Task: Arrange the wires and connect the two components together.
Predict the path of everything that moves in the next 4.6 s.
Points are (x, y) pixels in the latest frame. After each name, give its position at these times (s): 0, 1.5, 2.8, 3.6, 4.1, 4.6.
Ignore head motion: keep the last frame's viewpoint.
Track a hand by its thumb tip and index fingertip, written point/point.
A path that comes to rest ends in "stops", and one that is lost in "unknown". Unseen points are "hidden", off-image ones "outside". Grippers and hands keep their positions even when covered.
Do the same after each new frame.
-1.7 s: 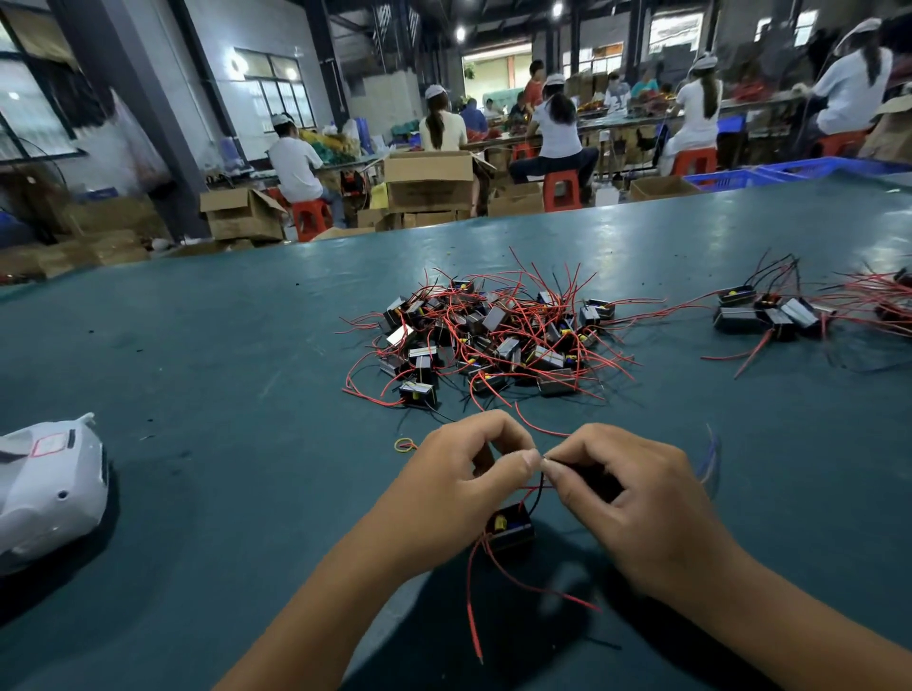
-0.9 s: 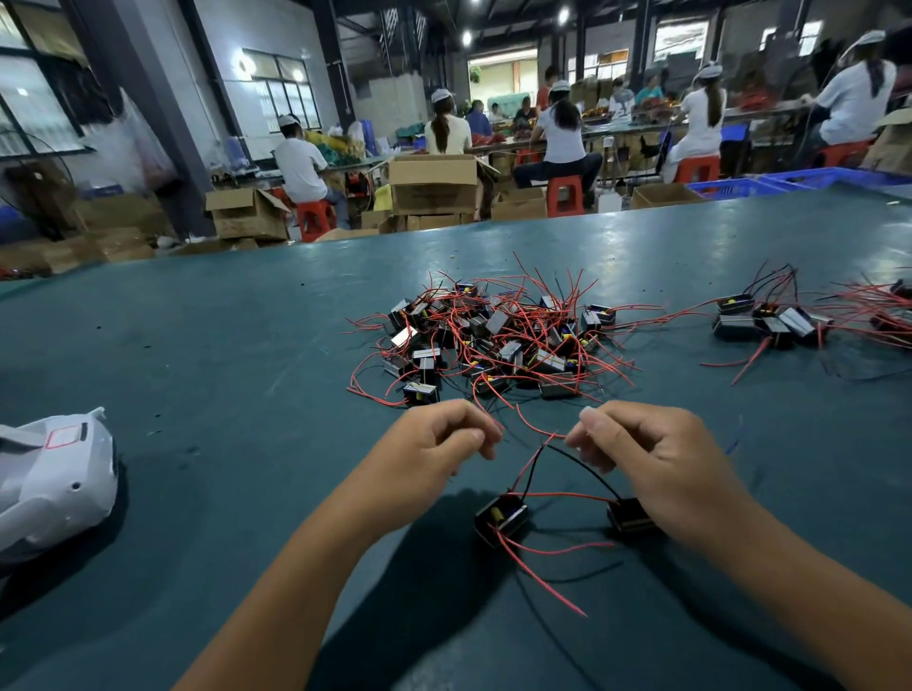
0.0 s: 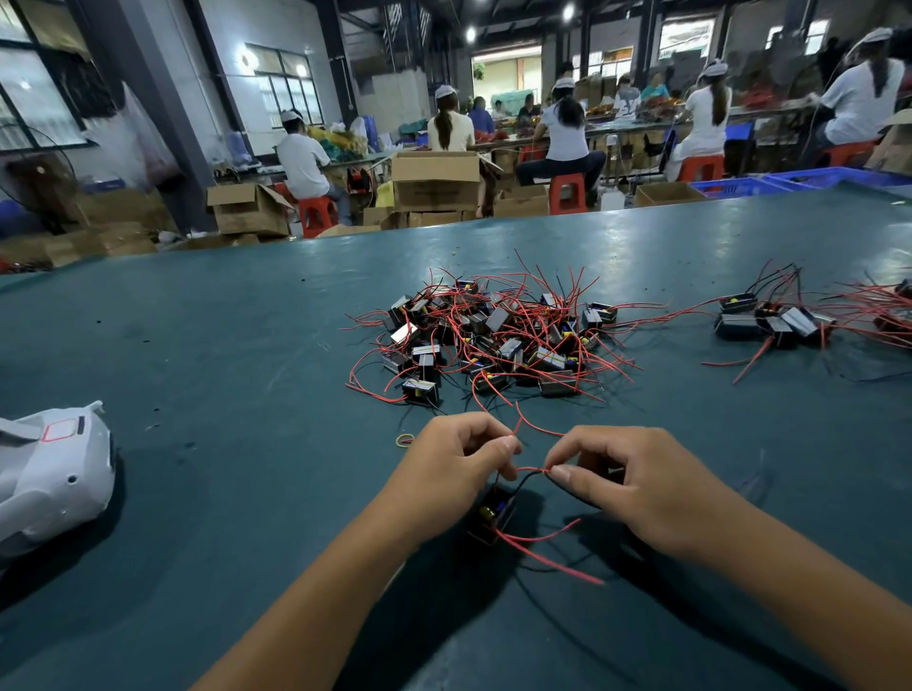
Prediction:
black component with red and black wires: (492, 513) (513, 527) (509, 531) (499, 535) (490, 535) hidden
left hand: (510, 440)/(515, 453) (542, 460)/(543, 479) (540, 463)/(538, 479) (539, 472)/(539, 481) (530, 475)/(538, 484) (536, 478)/(544, 479)
right hand: (552, 473)/(553, 479) (550, 449)/(551, 458) (557, 434)/(558, 458) (567, 463)/(574, 476) (565, 473)/(573, 485) (562, 476)/(570, 485)

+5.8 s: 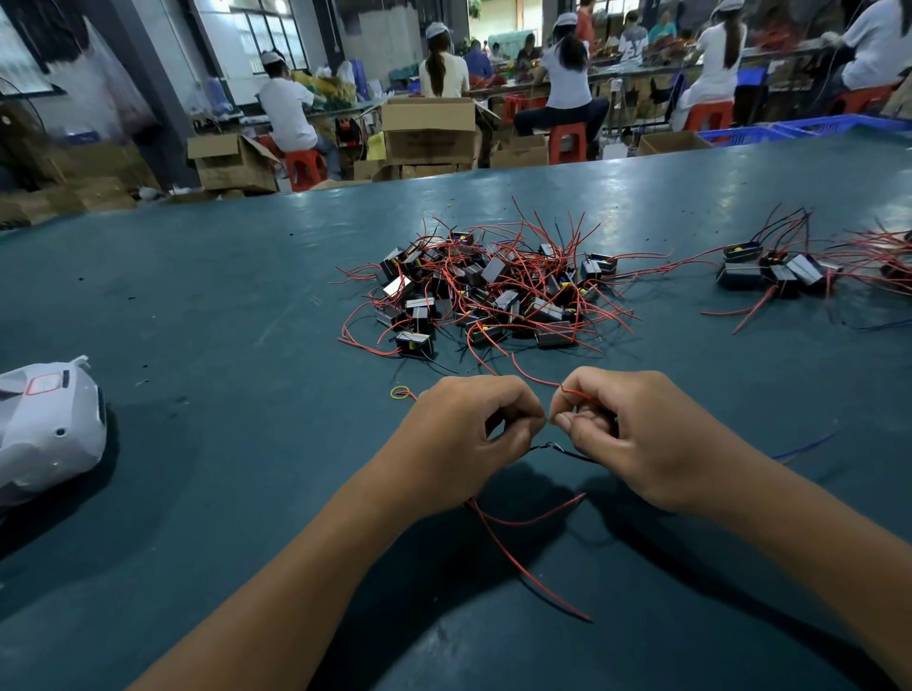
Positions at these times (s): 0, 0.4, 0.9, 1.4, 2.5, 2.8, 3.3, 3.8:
black component with red and black wires: hidden (484, 468) (496, 466) (500, 470) (505, 455) (503, 455) (508, 462) (529, 459)
black component with blue, red and black wires: hidden hidden (642, 500) (643, 496) (643, 492) (643, 494) (626, 489) (630, 497)
left hand: (529, 419)/(535, 425) (533, 399)/(533, 409) (541, 402)/(538, 407) (542, 403)/(542, 410) (555, 408)/(557, 394) (551, 404)/(545, 400) (546, 377)/(543, 389) (537, 389)/(531, 378)
right hand: (559, 418)/(562, 428) (562, 395)/(565, 395) (551, 396)/(550, 402) (550, 391)/(551, 400) (562, 389)/(557, 416) (558, 391)/(552, 414) (554, 380)/(555, 399) (575, 369)/(564, 379)

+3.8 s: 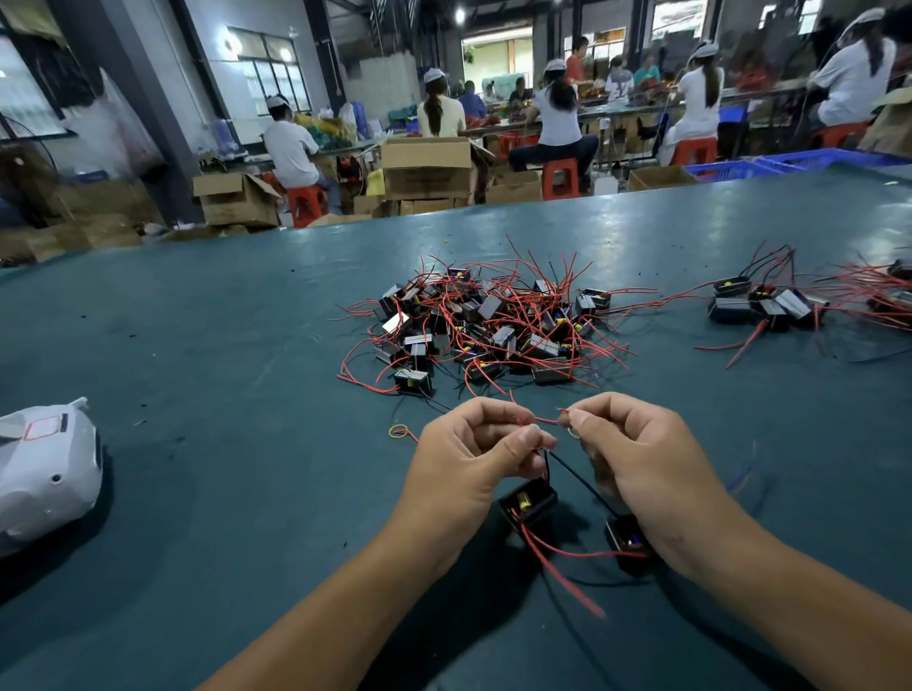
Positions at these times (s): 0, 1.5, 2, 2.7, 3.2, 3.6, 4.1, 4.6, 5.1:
left hand: (533, 430)/(528, 419) (543, 450)/(532, 430) (535, 431)/(530, 451) (521, 444)/(528, 433) (529, 440)/(521, 449) (516, 429)/(517, 459) (521, 443)/(523, 433) (526, 438)/(523, 443) (533, 431)/(525, 460)
right hand: (571, 410)/(560, 420) (546, 428)/(544, 436) (532, 445)/(538, 455) (536, 446)/(545, 457) (535, 454)/(538, 460) (536, 452)/(539, 457) (533, 450)/(539, 460) (535, 452)/(544, 465) (541, 451)/(538, 454)

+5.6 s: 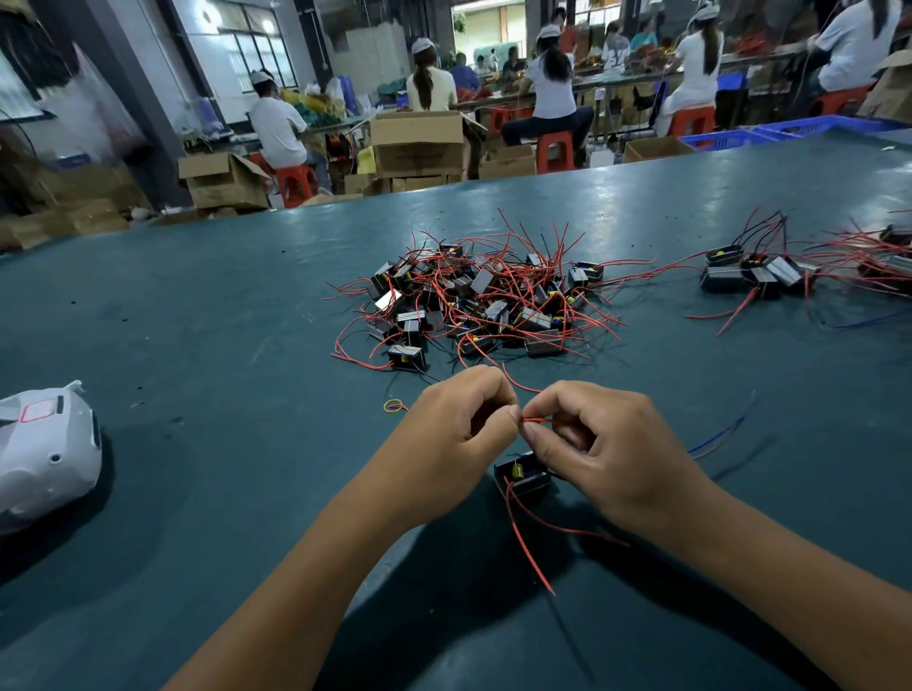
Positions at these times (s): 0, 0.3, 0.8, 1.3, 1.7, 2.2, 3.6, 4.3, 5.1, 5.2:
black component with red and black wires: (522, 476) (523, 474) (523, 474) (526, 476) (524, 476) (522, 474) (491, 465) (483, 455) (491, 443) (494, 433)
black component with blue, red and black wires: hidden hidden hidden hidden hidden hidden hidden (616, 458) (599, 404) (585, 404)
left hand: (516, 407)/(509, 427) (514, 408)/(506, 434) (514, 393)/(510, 428) (517, 399)/(513, 442) (517, 415)/(513, 447) (514, 425)/(511, 446) (528, 415)/(513, 410) (488, 421)/(461, 429) (486, 426)/(475, 445) (486, 418)/(480, 443)
right hand: (524, 428)/(527, 428) (528, 430)/(531, 431) (531, 428)/(533, 427) (531, 427)/(528, 429) (531, 428)/(528, 430) (528, 423)/(531, 428) (540, 413)/(547, 404) (650, 397)/(605, 399) (574, 427)/(589, 407) (565, 422)/(585, 407)

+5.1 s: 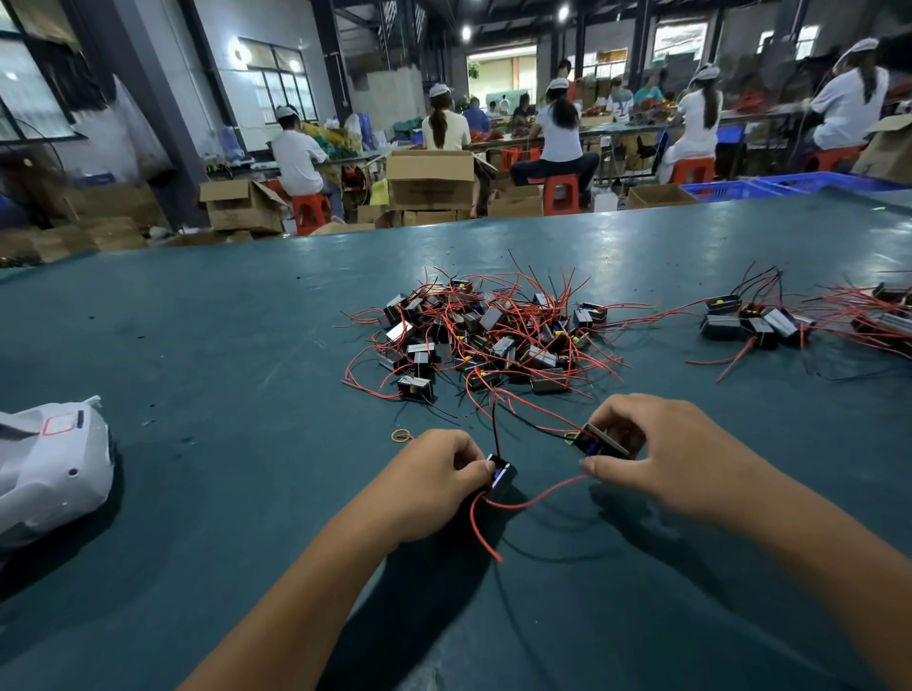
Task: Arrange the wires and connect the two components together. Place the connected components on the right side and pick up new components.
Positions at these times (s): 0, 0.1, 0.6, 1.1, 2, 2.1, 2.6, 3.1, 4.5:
black component with red and black wires: (497, 477) (501, 468) (518, 451) (519, 445) (535, 448) (535, 448) (537, 447) (549, 446) (755, 363)
black component with blue, red and black wires: (604, 445) (591, 443) (551, 446) (550, 438) (565, 439) (565, 439) (565, 438) (574, 437) (759, 348)
left hand: (492, 461)/(481, 479) (493, 452)/(486, 477) (526, 448)/(517, 452) (523, 442)/(506, 423) (539, 463)/(533, 438) (541, 466)/(534, 445) (541, 461)/(539, 431) (534, 441)/(531, 424) (501, 437)/(506, 444)
right hand: (579, 465)/(595, 447) (571, 461)/(591, 446) (544, 459)/(540, 440) (532, 492)/(540, 407) (556, 451)/(552, 423) (552, 453)/(552, 426) (561, 445)/(547, 419) (555, 452)/(553, 437) (540, 343)/(536, 336)

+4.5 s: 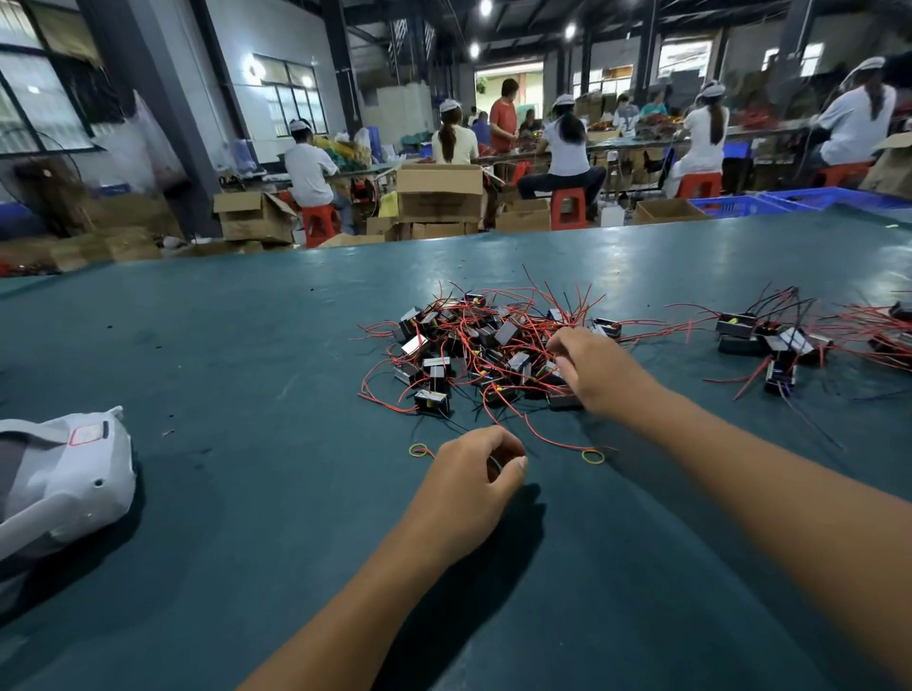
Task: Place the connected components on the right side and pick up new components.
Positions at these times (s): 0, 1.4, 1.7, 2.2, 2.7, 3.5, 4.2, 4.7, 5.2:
black component with red and black wires: hidden (545, 465) (546, 468) (560, 484) (567, 483) (561, 491) (549, 488) (552, 485) (524, 456)
left hand: (522, 453)/(526, 460) (552, 472)/(562, 459) (542, 475)/(557, 464) (564, 483)/(567, 478) (562, 488)/(572, 477) (563, 493)/(569, 481) (561, 488)/(563, 481) (553, 488)/(553, 473) (525, 449)/(521, 431)
right hand: (558, 358)/(553, 352) (567, 475)/(554, 440) (560, 498)/(544, 466) (573, 466)/(576, 466) (578, 451)/(582, 456) (582, 457)/(581, 459) (568, 489)/(567, 486) (598, 441)/(605, 454) (566, 449)/(560, 476)

